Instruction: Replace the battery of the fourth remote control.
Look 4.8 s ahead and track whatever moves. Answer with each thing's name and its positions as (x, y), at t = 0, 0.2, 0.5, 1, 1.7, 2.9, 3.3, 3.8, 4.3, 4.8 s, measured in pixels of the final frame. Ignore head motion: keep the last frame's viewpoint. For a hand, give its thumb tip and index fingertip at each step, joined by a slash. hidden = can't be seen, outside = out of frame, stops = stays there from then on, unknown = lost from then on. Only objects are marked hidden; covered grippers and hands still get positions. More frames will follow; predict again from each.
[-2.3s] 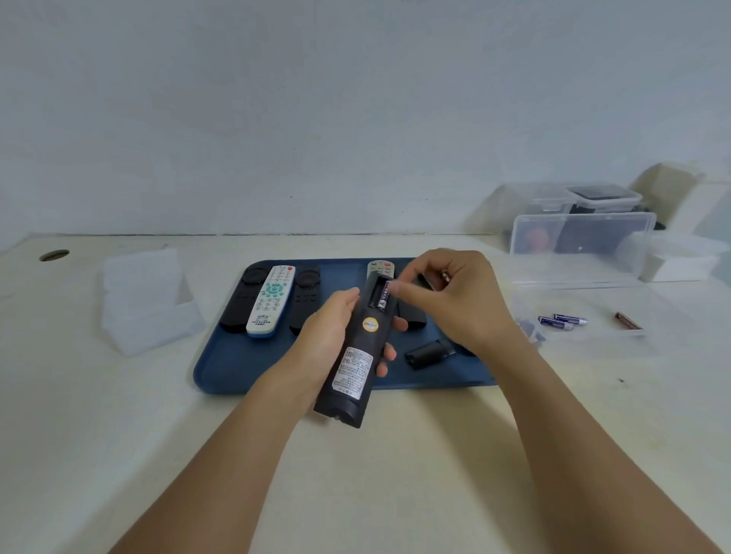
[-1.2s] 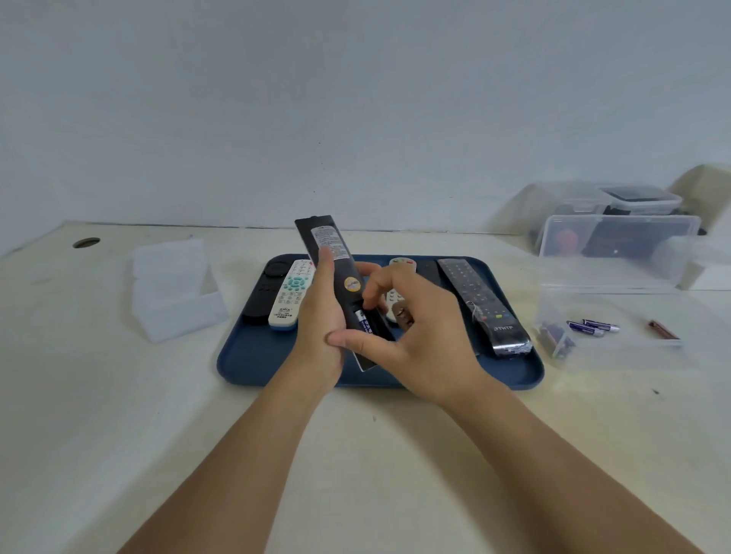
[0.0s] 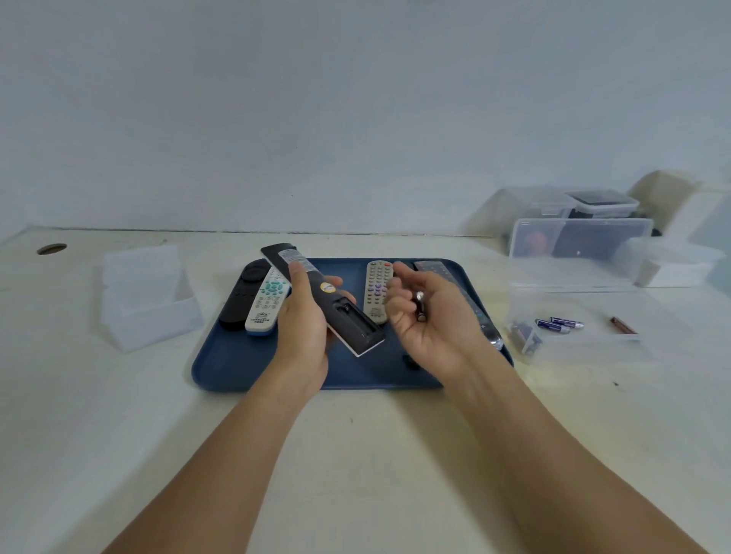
white remote with black back: (323, 299) (339, 294) (353, 295) (354, 295) (40, 347) (80, 343) (80, 344) (87, 337) (106, 308) (88, 328)
small translucent lidded battery box: (150, 300) (150, 300) (150, 300) (150, 300) (150, 300) (154, 283) (152, 283) (124, 290) stops
blue and gold battery: hidden hidden hidden hidden hidden hidden hidden (160, 295) (266, 293) (151, 293)
left hand: (299, 259)/(342, 282) (332, 263)/(358, 280) (363, 276)/(374, 281) (364, 279)/(371, 281) (76, 311)/(69, 329) (140, 349)/(110, 327) (140, 348)/(110, 330) (119, 318)/(102, 323) (137, 273)/(132, 286) (121, 325)/(115, 326)
right hand: (397, 277)/(392, 269) (445, 245)/(440, 259) (528, 293)/(547, 309) (559, 296)/(537, 290) (183, 272)/(166, 278) (171, 315)/(164, 316) (151, 317)/(161, 313) (160, 289)/(144, 279) (266, 290)/(258, 282) (141, 277)/(142, 285)

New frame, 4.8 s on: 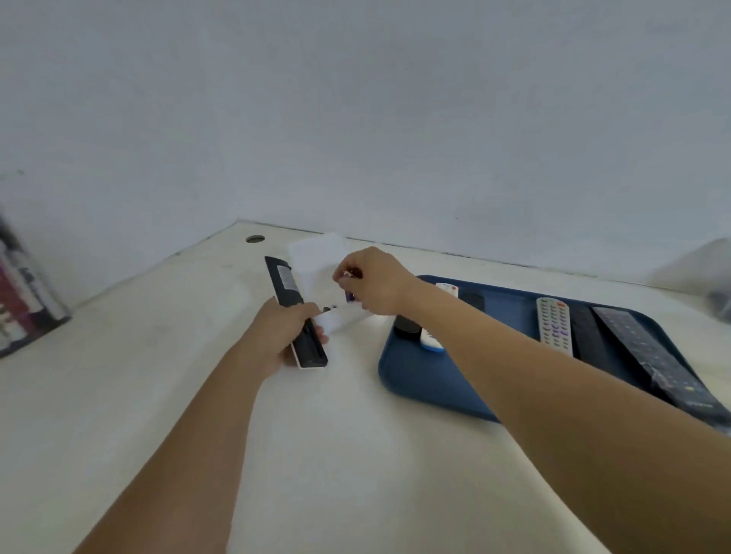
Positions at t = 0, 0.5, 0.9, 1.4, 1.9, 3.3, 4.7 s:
white remote with black back: (296, 311) (310, 313) (309, 316) (297, 320) (438, 309) (488, 337) (502, 332)
small translucent lidded battery box: (329, 288) (353, 284) (348, 291) (341, 310) stops
blue and gold battery: (348, 291) (362, 289) (375, 287) (393, 284) (509, 312) (518, 362) (510, 379)
blue and gold battery: hidden hidden hidden (407, 298) (523, 325) (528, 316) (544, 319)
left hand: (318, 313)/(312, 313) (341, 333)/(332, 316) (334, 296)/(331, 310) (320, 303)/(305, 315) (443, 261)/(465, 289) (519, 314)/(524, 305) (544, 318)/(541, 309)
right hand: (346, 277)/(341, 283) (341, 292)/(334, 295) (333, 315)/(333, 313) (406, 279)/(401, 283) (529, 306)/(512, 303) (506, 350)/(524, 342) (543, 314)/(536, 318)

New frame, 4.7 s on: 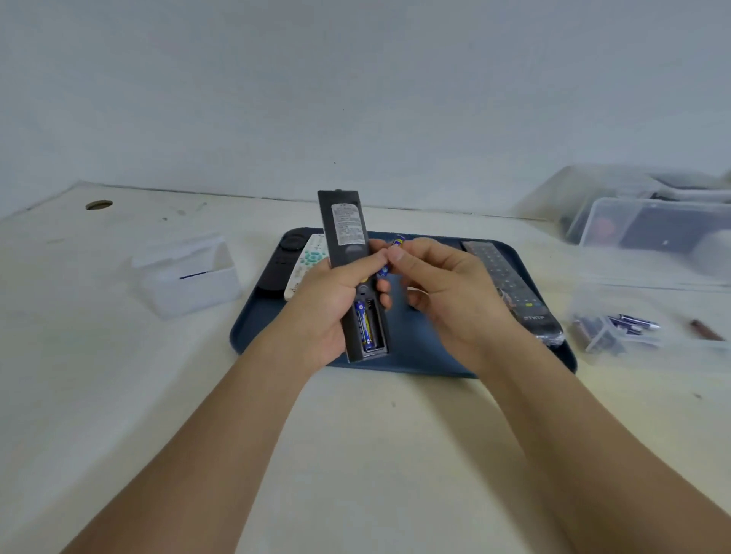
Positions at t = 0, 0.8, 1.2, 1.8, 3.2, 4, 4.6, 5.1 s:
white remote with black back: (354, 276) (286, 260) (294, 269) (321, 266) (340, 263) (330, 257) (340, 260) (343, 264)
small black battery cover: (486, 340) (486, 340) (486, 340) hidden (389, 304) (373, 291) (369, 304) (370, 307)
blue and gold battery: (364, 324) (326, 296) (325, 299) (343, 307) (360, 302) hidden hidden hidden
blue and gold battery: (389, 257) (337, 290) (336, 294) (353, 304) hidden hidden hidden hidden
left hand: (393, 256)/(391, 247) (307, 217)/(312, 246) (315, 230)/(315, 251) (342, 217)/(342, 241) (309, 235)/(354, 227) (305, 232)/(347, 227) (319, 228)/(380, 239) (342, 232)/(361, 232)
right hand: (388, 252)/(383, 257) (352, 297)/(337, 295) (352, 299)/(330, 284) (356, 295)/(349, 284) (370, 291)/(364, 304) (378, 286)/(382, 291) (367, 298)/(369, 302) (368, 302)/(369, 295)

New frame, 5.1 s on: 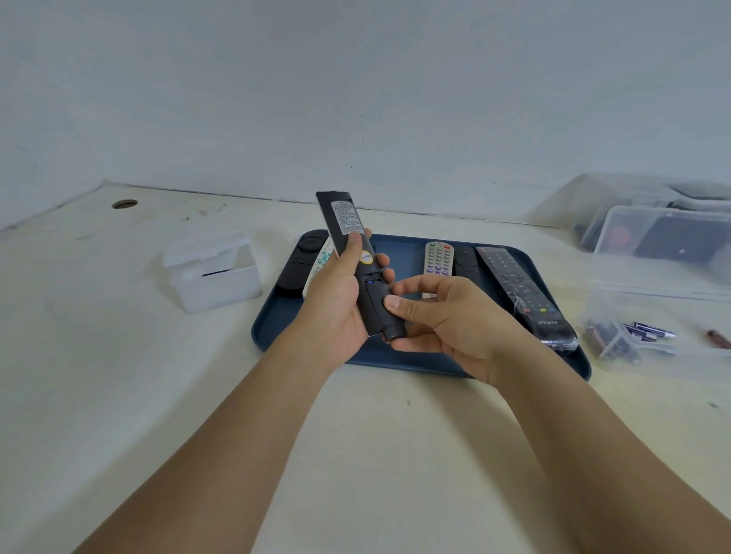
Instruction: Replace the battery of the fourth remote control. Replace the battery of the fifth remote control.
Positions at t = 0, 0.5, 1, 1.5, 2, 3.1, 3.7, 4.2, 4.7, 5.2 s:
white remote with black back: (362, 265) (371, 268) (359, 260) (351, 268) (393, 247) (420, 271) stops
small black battery cover: (386, 307) (386, 309) (382, 296) (369, 293) hidden hidden hidden hidden hidden hidden
slim black remote: hidden hidden hidden hidden hidden (351, 230) (408, 260) (374, 297) (377, 325) (363, 313)
long black battery cover: hidden hidden hidden hidden hidden hidden (462, 256) (393, 251) (471, 286) (484, 354)
purple and silver battery: hidden hidden hidden hidden hidden hidden hidden hidden (403, 283) (377, 273)
purple and silver battery: hidden hidden hidden hidden hidden hidden hidden hidden (394, 280) (368, 271)
left hand: (361, 234)/(379, 234) (368, 237)/(388, 236) (388, 254)/(376, 231) (352, 234)/(370, 247) (373, 254)/(377, 233) (338, 233)/(343, 255) (387, 246)/(383, 262) (394, 238)/(402, 263) (394, 245)/(414, 301) (412, 307)/(388, 285)
right hand: (386, 302)/(386, 295) (385, 300)/(385, 307) (386, 274)/(392, 277) (372, 305)/(386, 284) (391, 281)/(379, 281) (407, 265)/(412, 286) (446, 254)/(433, 262) (409, 265)/(408, 294) (468, 259)/(467, 261) (499, 341)/(514, 339)

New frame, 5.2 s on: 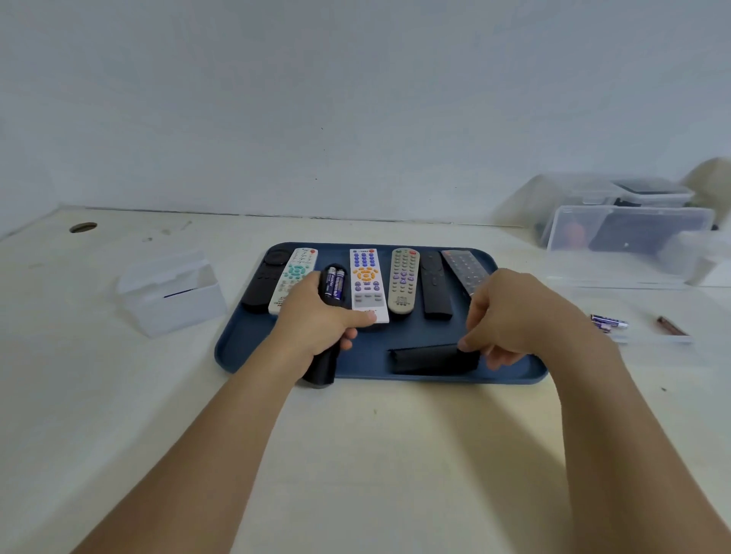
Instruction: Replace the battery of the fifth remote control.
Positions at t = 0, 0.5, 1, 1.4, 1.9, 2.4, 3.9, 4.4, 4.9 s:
slim black remote: (328, 324) (327, 315) (354, 327) (356, 333) (354, 330) (357, 334) (330, 334) (310, 253) (332, 281)
long black battery cover: (434, 359) (398, 361) stops
purple and silver battery: (339, 283) (341, 261) (368, 264) (367, 280) (367, 278) (366, 286) hidden (393, 297) (387, 301)
purple and silver battery: (330, 282) (331, 261) hidden hidden hidden hidden (376, 298) (341, 287) hidden
left hand: (375, 315)/(351, 295) (357, 268)/(355, 286) (364, 287)/(387, 283) (370, 301)/(382, 289) (368, 302)/(379, 292) (370, 305)/(383, 286) (357, 295)/(382, 311) (320, 227)/(355, 254) (312, 243)/(366, 271)
right hand: (460, 343)/(475, 339) (372, 289)/(380, 282) (369, 268)/(368, 260) (379, 268)/(368, 266) (378, 264)/(369, 270) (373, 267)/(367, 269) (371, 337)/(362, 279) (329, 299)/(350, 299) (346, 294)/(351, 297)

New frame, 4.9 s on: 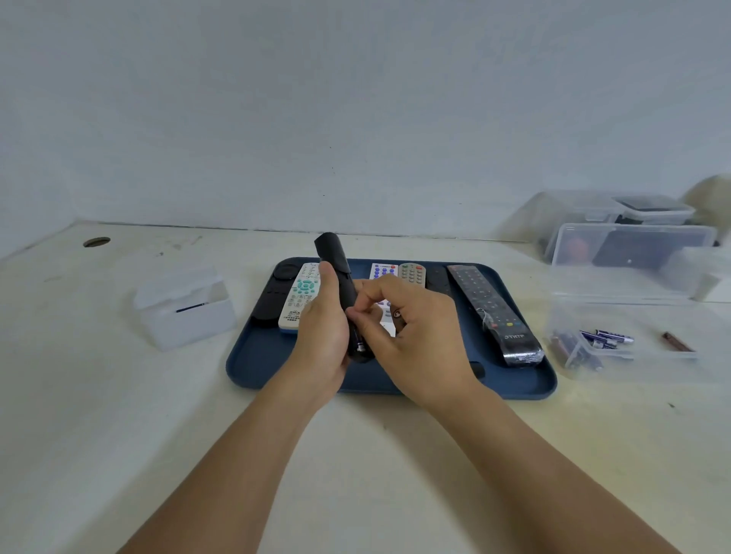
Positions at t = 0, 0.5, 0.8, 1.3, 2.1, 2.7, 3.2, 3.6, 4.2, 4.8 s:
small translucent lidded battery box: (186, 308) (186, 308) (186, 308) (186, 308) (186, 308) (186, 308) (186, 308) (186, 308) (186, 308) (202, 295)
slim black remote: (344, 297) (338, 292) (336, 294) (343, 286) (343, 287) (345, 302) (383, 315) (343, 293) (109, 314) (133, 309)
purple and silver battery: (397, 316) (383, 325) (377, 325) (388, 321) (376, 324) (438, 292) (626, 304) hidden hidden hidden
left hand: (325, 260)/(378, 288) (322, 262)/(369, 283) (317, 266)/(366, 277) (323, 263)/(380, 283) (331, 268)/(365, 287) (333, 270)/(377, 292) (404, 317)/(424, 307) (376, 289)/(382, 283) (156, 319)/(136, 299) (177, 332)/(160, 286)
right hand: (358, 309)/(363, 312) (355, 312)/(352, 316) (354, 314)/(349, 316) (356, 311)/(353, 317) (357, 310)/(353, 315) (425, 271)/(421, 268) (624, 315)/(597, 312) (441, 316)/(450, 331) (219, 328)/(202, 307) (226, 303)/(213, 281)

